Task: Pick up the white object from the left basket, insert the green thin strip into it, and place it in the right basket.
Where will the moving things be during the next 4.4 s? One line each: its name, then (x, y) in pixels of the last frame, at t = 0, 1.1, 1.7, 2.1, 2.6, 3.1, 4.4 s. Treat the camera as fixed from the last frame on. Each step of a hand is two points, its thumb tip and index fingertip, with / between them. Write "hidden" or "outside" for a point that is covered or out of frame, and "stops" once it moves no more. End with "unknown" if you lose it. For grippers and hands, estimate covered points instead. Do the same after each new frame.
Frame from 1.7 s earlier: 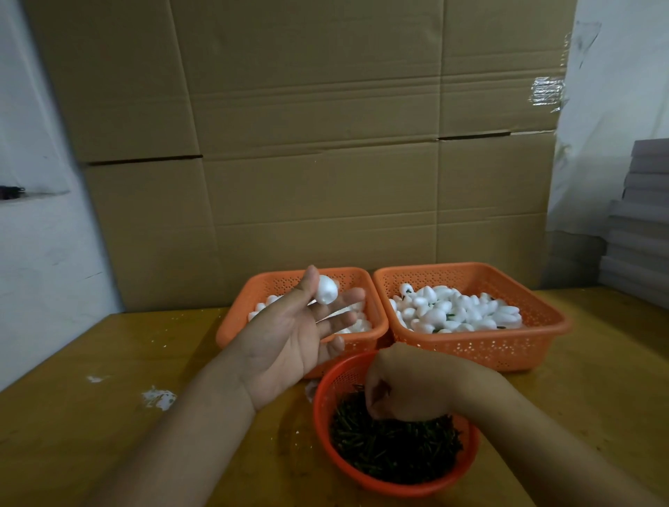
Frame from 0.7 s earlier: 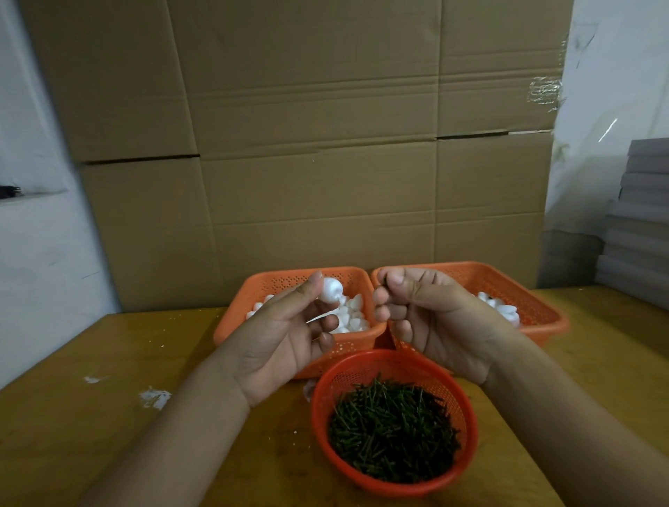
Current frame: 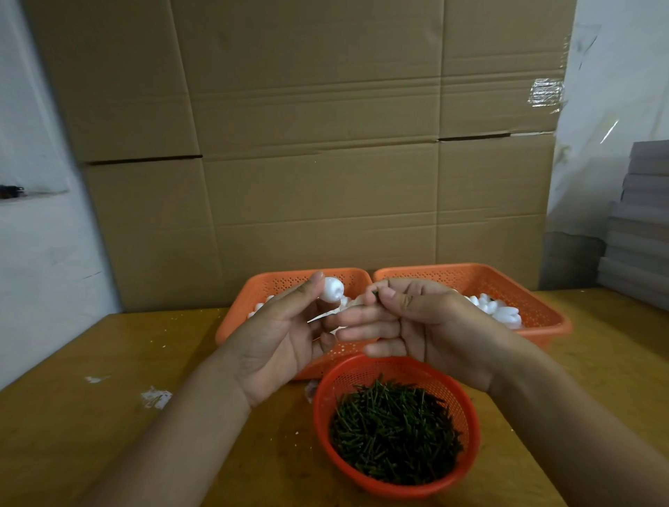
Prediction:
white foam egg: (331, 290) (344, 297) (345, 296) (347, 299) (346, 299) (350, 280) (344, 285)
thin green stem: (375, 292) (372, 283) (364, 292) (362, 293) (359, 296) (356, 298) (347, 304)
left hand: (325, 272)/(339, 293) (343, 304)/(346, 286) (344, 304)/(343, 283) (347, 306)/(349, 285) (353, 310)/(347, 287) (341, 292)/(339, 274) (347, 289)/(345, 269)
right hand: (376, 290)/(357, 302) (381, 285)/(374, 281) (370, 289)/(365, 293) (367, 289)/(366, 307) (365, 288)/(365, 310) (354, 305)/(352, 308) (345, 310)/(346, 317)

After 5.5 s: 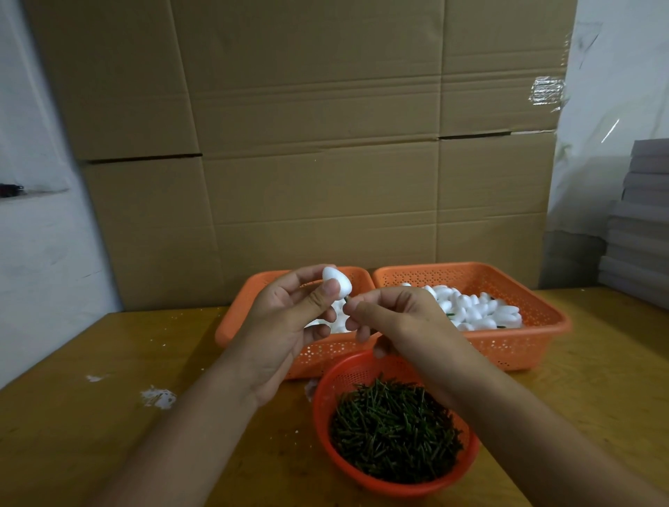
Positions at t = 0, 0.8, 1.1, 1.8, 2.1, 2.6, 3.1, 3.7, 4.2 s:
white foam egg: (338, 282) (455, 300) (454, 304) (451, 318) stops
thin green stem: (346, 300) (463, 299) hidden hidden hidden hidden hidden hidden hidden
white foam egg: hidden hidden hidden hidden hidden (320, 282) (349, 292) (332, 285) (349, 297)
left hand: (342, 287)/(343, 270) (299, 290)/(299, 271) (282, 289)/(281, 271) (267, 316)/(269, 307) (258, 328)/(264, 319) (325, 284)/(325, 271) (357, 304)/(358, 285) (329, 269)/(353, 278) (357, 308)/(352, 285)
right hand: (347, 303)/(343, 320) (480, 296)/(489, 312) (435, 294)/(434, 313) (391, 455)/(360, 426) (390, 455)/(362, 427) (390, 454)/(363, 426) (389, 453)/(362, 425) (386, 444)/(369, 425) (385, 400)/(381, 409)

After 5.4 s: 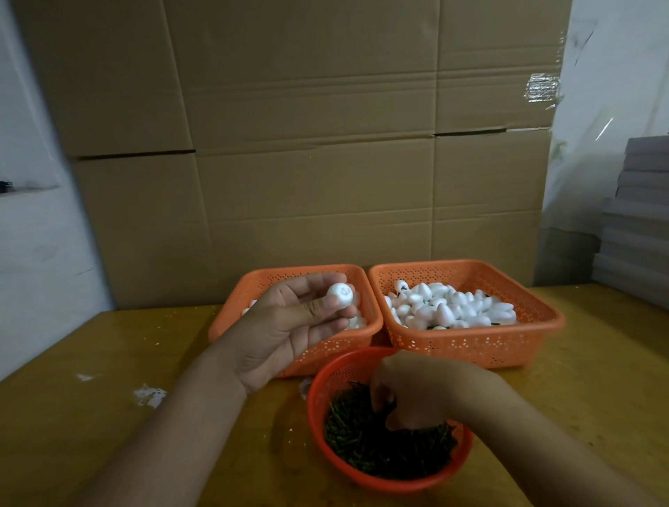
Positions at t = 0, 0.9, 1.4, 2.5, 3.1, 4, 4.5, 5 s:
white foam egg: (340, 296) (335, 290) (336, 291) (340, 296) (338, 293) (342, 291) (345, 280) (342, 284)
thin green stem: hidden (375, 329) (387, 258) (358, 298) (356, 297) hidden hidden hidden
left hand: (340, 303)/(350, 281) (341, 295)/(348, 276) (342, 300)/(345, 277) (355, 316)/(347, 287) (348, 308)/(343, 264) (355, 300)/(348, 277) (341, 289)/(344, 261) (345, 288)/(346, 267)
right hand: (385, 418)/(368, 407) (373, 331)/(352, 319) (378, 277)/(373, 266) (368, 298)/(364, 291) (360, 295)/(359, 307) (350, 309)/(354, 319) (353, 303)/(347, 310) (352, 306)/(349, 314)

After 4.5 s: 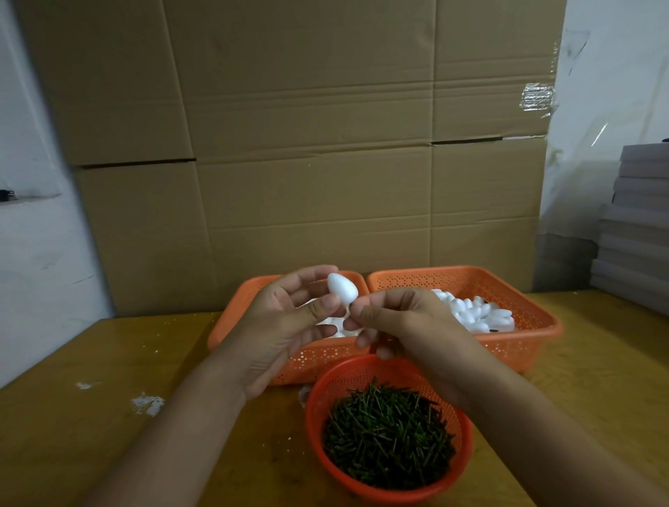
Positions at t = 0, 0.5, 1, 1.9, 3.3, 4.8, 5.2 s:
white foam egg: hidden hidden hidden hidden hidden (329, 285) (344, 308)
left hand: (339, 297)/(342, 269) (343, 297)/(344, 275) (344, 302)/(345, 282) (253, 281)/(258, 265) (275, 315)/(278, 307) (318, 263)/(355, 285) (350, 316)/(342, 297)
right hand: (351, 311)/(345, 318) (351, 314)/(348, 322) (349, 314)/(347, 321) (449, 289)/(449, 304) (352, 437)/(340, 410) (379, 440)/(360, 423) (375, 409)/(369, 419)

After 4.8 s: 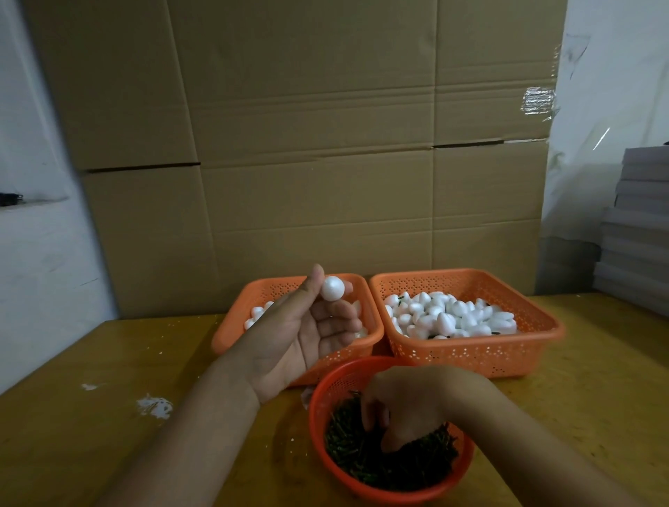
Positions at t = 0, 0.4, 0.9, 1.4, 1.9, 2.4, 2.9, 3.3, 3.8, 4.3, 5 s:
white foam egg: (331, 287) (347, 310) (340, 299) (334, 296) (337, 296) (335, 293) (335, 289) (342, 291) (343, 291) (349, 293) (336, 283)
thin green stem: hidden hidden hidden hidden (377, 382) (373, 316) (369, 301) (368, 281) (364, 282) (363, 287) (352, 295)
left hand: (321, 266)/(357, 287) (352, 318)/(344, 299) (335, 283)/(357, 299) (333, 278)/(352, 301) (333, 287)/(354, 283) (331, 284)/(341, 283) (332, 286)/(332, 276) (337, 300)/(344, 279) (338, 301)/(343, 282) (343, 298)/(347, 283) (334, 278)/(327, 257)
right hand: (381, 441)/(362, 424) (377, 410)/(371, 421) (377, 402)/(363, 406) (371, 399)/(364, 410) (364, 364)/(361, 366) (373, 304)/(377, 308) (375, 299)/(365, 299) (384, 275)/(376, 279) (378, 274)/(374, 280) (368, 281)/(365, 289) (353, 298)/(351, 311)

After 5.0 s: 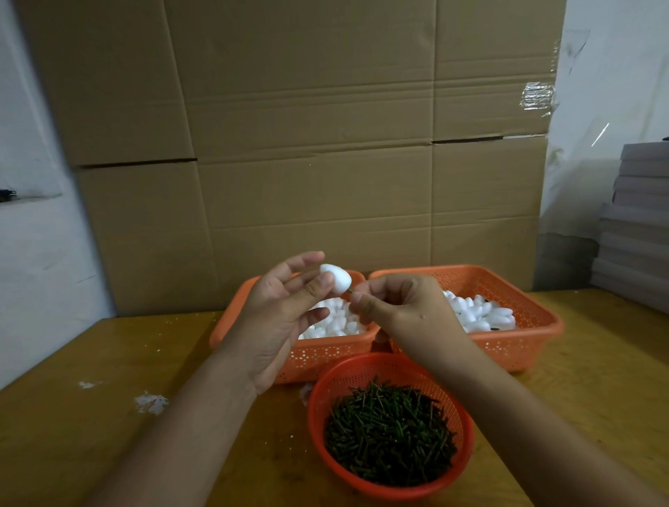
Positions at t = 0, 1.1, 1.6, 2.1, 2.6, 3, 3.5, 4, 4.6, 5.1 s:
white foam egg: (336, 279) (347, 287) (346, 282) (348, 280) (346, 285) (340, 284) (434, 272) hidden hidden hidden
thin green stem: (351, 292) hidden hidden hidden hidden hidden (434, 280) hidden hidden hidden
left hand: (333, 274)/(326, 253) (352, 295)/(339, 267) (337, 289)/(343, 271) (350, 292)/(343, 258) (350, 302)/(344, 271) (346, 292)/(338, 270) (315, 283)/(316, 269) (302, 284)/(304, 270) (268, 309)/(277, 300) (294, 328)/(287, 319)
right hand: (352, 295)/(351, 307) (335, 311)/(346, 324) (338, 310)/(342, 325) (342, 305)/(352, 323) (339, 303)/(351, 326) (339, 302)/(348, 319) (430, 287)/(426, 298) (406, 299)/(398, 305) (389, 458)/(360, 419) (387, 448)/(359, 412)

